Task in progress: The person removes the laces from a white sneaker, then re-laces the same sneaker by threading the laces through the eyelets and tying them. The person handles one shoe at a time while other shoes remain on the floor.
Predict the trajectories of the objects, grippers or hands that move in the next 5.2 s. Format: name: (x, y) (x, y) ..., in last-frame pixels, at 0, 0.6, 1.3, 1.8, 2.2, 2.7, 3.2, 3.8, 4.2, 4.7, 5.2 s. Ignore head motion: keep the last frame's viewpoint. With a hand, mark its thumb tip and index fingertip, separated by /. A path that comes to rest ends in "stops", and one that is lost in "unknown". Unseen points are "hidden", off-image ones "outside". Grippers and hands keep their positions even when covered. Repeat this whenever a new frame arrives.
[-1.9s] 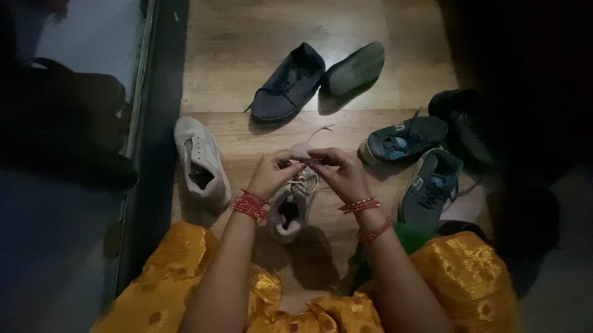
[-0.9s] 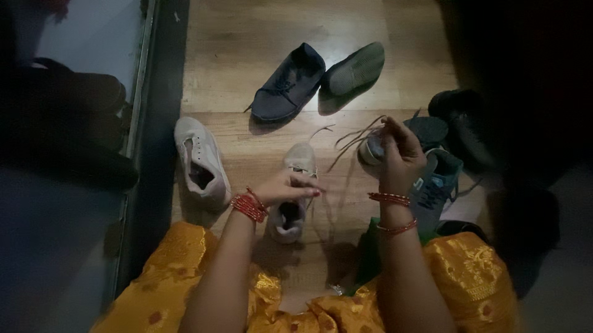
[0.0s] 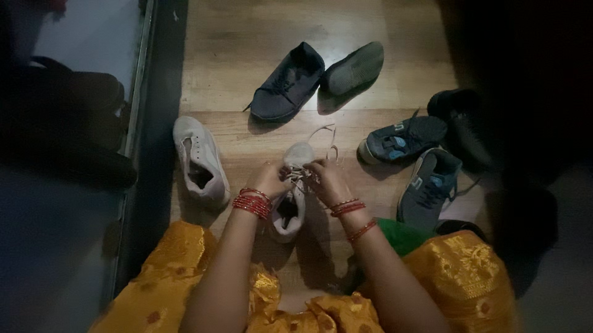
left hand: (295, 184)/(291, 170) (291, 187)/(293, 170) (289, 179)/(286, 173) (286, 173)/(283, 166) (295, 186)/(287, 174) (296, 195)/(286, 178) (292, 192)/(285, 178) (289, 188)/(285, 177) (290, 187)/(284, 178) (289, 190)/(285, 180) (289, 192)/(285, 182)
right hand: (309, 179)/(308, 170) (322, 153)/(319, 144) (318, 168)/(326, 144) (301, 190)/(304, 185) (304, 183)/(307, 178) (318, 159)/(313, 157) (310, 179)/(312, 174) (303, 184)/(306, 177) (308, 170)/(308, 170) (317, 195)/(302, 192) (311, 186)/(313, 181)

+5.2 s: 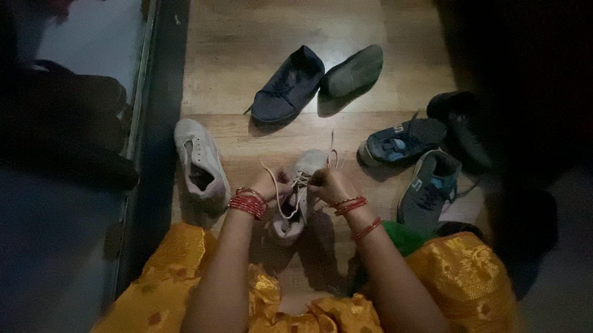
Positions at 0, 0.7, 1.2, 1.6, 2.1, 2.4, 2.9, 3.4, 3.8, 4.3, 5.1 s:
white shoelace: (299, 182) (307, 179) (305, 182) (308, 182) (308, 180) (310, 179) (307, 180) (314, 171) (302, 170) stops
right hand: (310, 188)/(312, 183) (317, 171)/(316, 163) (313, 184)/(317, 182) (322, 161)/(320, 155) (317, 165)/(320, 161) (320, 161)/(329, 146) (317, 173)/(321, 174) (333, 151)/(333, 139) (302, 185)/(306, 180) stops

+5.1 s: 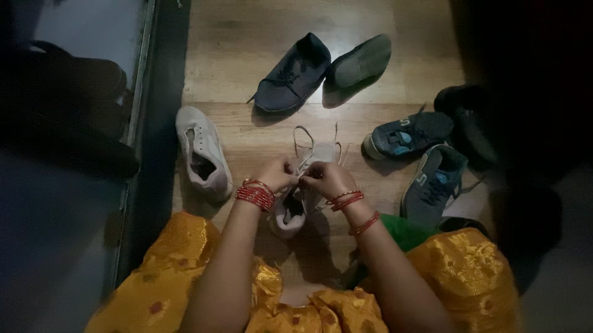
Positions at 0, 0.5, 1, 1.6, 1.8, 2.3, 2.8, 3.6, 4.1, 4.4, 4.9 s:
white sneaker: (298, 191) (298, 190) (300, 190) (302, 191) (303, 193) (300, 173) (299, 168) (298, 174) (300, 173) stops
white shoelace: (303, 165) (303, 165) (302, 168) (309, 172) (308, 170) (304, 166) (312, 160) (297, 158) (297, 158) (307, 159) (316, 160)
left hand: (295, 181)/(290, 174) (298, 180)/(290, 171) (299, 181)/(292, 173) (296, 181)/(292, 174) (295, 176)/(287, 169) (297, 169)/(283, 163) (294, 161)/(281, 160) (292, 170)/(284, 161) (293, 168)/(286, 163) (292, 168)/(284, 161) (291, 167)/(287, 165)
right hand: (303, 179)/(308, 175) (305, 177)/(306, 180) (308, 180)/(312, 174) (319, 176)/(320, 182) (313, 176)/(322, 179) (310, 173)/(311, 170) (337, 139)/(335, 150) (299, 174)/(296, 158) (301, 165)/(301, 162) (332, 147)/(328, 145) (347, 140)/(343, 143)

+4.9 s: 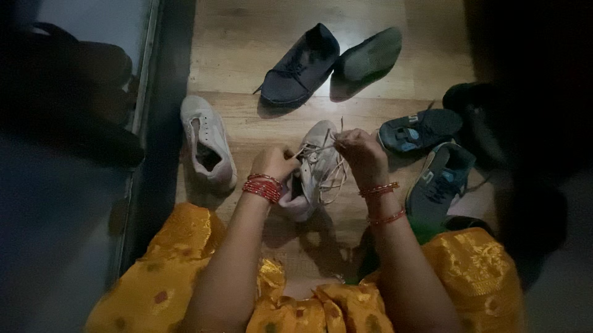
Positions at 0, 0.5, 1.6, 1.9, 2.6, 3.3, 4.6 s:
left hand: (296, 162)/(292, 160) (306, 164)/(300, 159) (305, 172)/(299, 157) (308, 169)/(303, 158) (304, 168)/(301, 165) (306, 172)/(303, 160) (311, 173)/(304, 159)
right hand: (354, 135)/(349, 139) (313, 160)/(321, 154) (309, 167)/(311, 159) (310, 167)/(310, 161) (321, 158)/(320, 159) (329, 150)/(325, 128) (334, 165)/(332, 157)

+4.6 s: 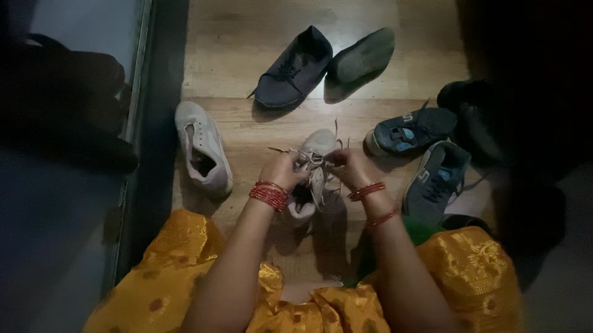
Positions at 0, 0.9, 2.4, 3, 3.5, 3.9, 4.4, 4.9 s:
white shoelace: (314, 161) (314, 163) (320, 162) (319, 154) (310, 150) (310, 149) (307, 149) (305, 154)
left hand: (308, 174)/(301, 160) (309, 174)/(301, 159) (309, 177)/(299, 168) (305, 170)/(300, 159) (305, 169)/(301, 151) (305, 161)/(305, 157) (300, 158)/(301, 152) (309, 175)/(297, 155)
right hand: (331, 166)/(328, 157) (331, 140)/(328, 135) (330, 142)/(328, 141) (334, 139)/(346, 121) (311, 168)/(317, 153) (313, 169)/(316, 151) (312, 172)/(311, 153) (310, 179)/(314, 164)

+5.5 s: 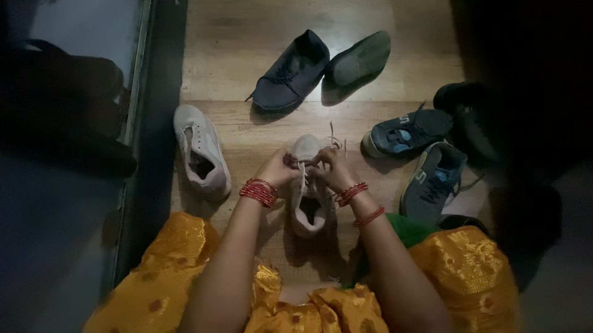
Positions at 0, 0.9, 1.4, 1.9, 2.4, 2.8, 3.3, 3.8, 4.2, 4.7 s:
white shoelace: (302, 166) (313, 153) (318, 148) (274, 150) (287, 157) (274, 156) (273, 161) (296, 169) (293, 170) (314, 169)
left hand: (302, 173)/(291, 155) (290, 158)/(285, 153) (282, 152)/(284, 149) (250, 133)/(234, 125) (282, 155)/(267, 134) (306, 177)/(296, 172) (305, 183)/(290, 146) (305, 182)/(293, 155) (304, 191)/(292, 164) (301, 186)/(290, 162)
right hand: (312, 172)/(316, 164) (343, 134)/(338, 122) (371, 129)/(378, 101) (303, 164)/(302, 138) (306, 178)/(304, 165) (308, 179)/(308, 167) (310, 178)/(312, 171) (314, 175)/(315, 169) (307, 181)/(307, 173) (323, 155)/(321, 155)

